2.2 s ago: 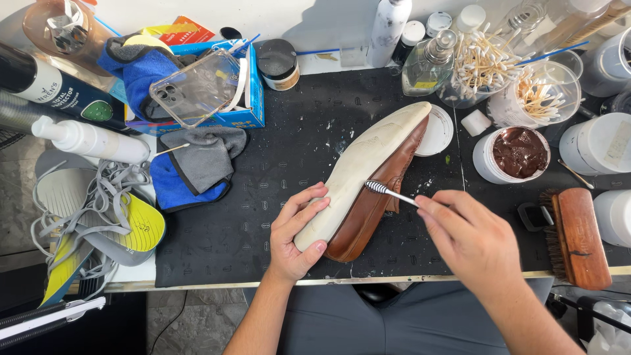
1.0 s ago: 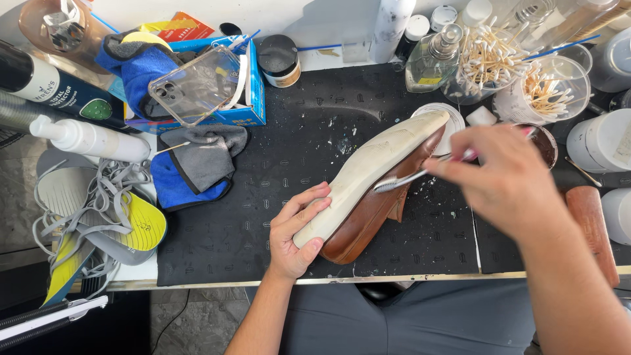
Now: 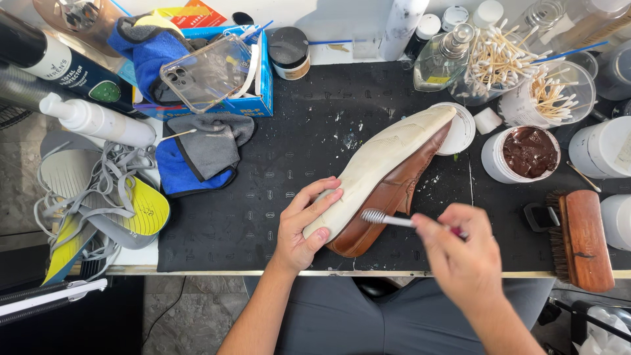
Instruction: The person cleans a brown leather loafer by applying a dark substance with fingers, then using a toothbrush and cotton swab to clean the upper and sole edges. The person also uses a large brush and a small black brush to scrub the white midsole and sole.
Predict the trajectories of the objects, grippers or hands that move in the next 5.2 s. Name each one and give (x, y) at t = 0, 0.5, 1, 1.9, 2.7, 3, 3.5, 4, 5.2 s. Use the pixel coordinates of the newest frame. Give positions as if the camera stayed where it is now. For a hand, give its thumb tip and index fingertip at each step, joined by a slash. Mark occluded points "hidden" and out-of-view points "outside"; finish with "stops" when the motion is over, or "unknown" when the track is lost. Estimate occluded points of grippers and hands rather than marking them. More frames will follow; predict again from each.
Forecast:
white and pink toothbrush: (422, 225) (413, 232) (403, 240) (430, 238) (449, 219) (590, 175) (593, 183) (603, 179) (446, 211)
left hand: (328, 231)/(341, 193) (328, 228)/(341, 191) (328, 225)/(341, 190) (330, 224)/(341, 188) stops
right hand: (414, 236)/(409, 224) (412, 233)/(407, 222) (410, 238)/(402, 226) (426, 247)/(424, 234) (443, 228)/(439, 215) (584, 185)/(597, 170) (596, 188)/(601, 187) (600, 187)/(608, 178) (442, 219)/(439, 211)

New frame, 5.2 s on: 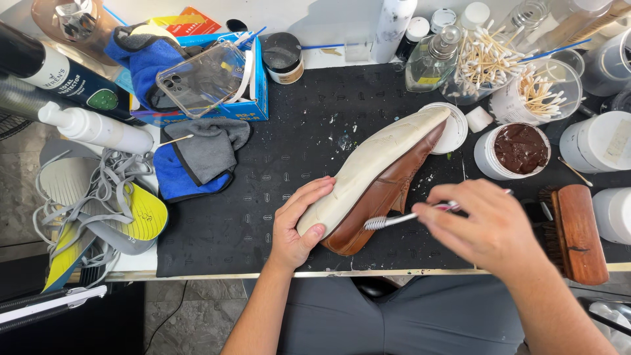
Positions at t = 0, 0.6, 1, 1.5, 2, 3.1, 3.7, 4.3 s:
white and pink toothbrush: (434, 210) (412, 235) (424, 232) (410, 247) (430, 224) (419, 237) (407, 247) (418, 238)
right hand: (430, 218)/(426, 210) (416, 232)/(415, 227) (418, 234)/(416, 226) (413, 241)/(413, 234) (417, 233)/(416, 223) (410, 238)/(411, 227) (401, 246)/(404, 234) (409, 239)/(413, 228)

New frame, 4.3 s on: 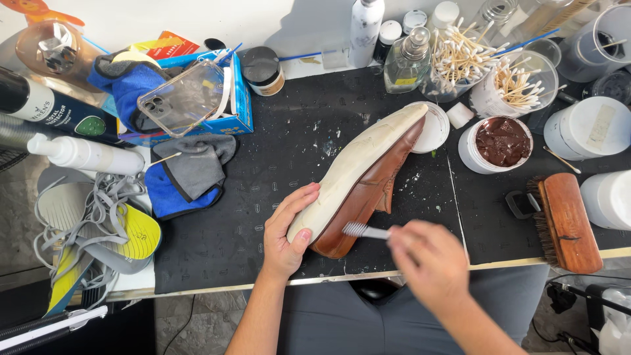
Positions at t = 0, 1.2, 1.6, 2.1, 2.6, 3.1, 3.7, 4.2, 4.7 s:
brown leather loafer with white sole: (361, 181) (359, 180) (359, 180) (360, 181) (360, 182) (359, 182) (369, 182) (378, 204) (375, 204)
white and pink toothbrush: (402, 237) (396, 236) (394, 234) (403, 226) (383, 256) (383, 245) (409, 236) (489, 270) (492, 249)
left hand: (310, 226)/(316, 194) (309, 226)/(315, 194) (310, 227)/(315, 195) (311, 228)/(316, 196) (309, 227)/(316, 195) (311, 228)/(316, 196) (322, 234)/(324, 202) (366, 248)/(367, 213) (344, 216)/(395, 159)
right hand: (394, 238)/(396, 227) (387, 245)/(389, 233) (384, 244)/(387, 237) (386, 237)/(394, 234) (383, 249)/(384, 247) (388, 241)/(389, 234) (404, 239)/(408, 238) (486, 280)/(490, 264) (493, 269)/(499, 240)

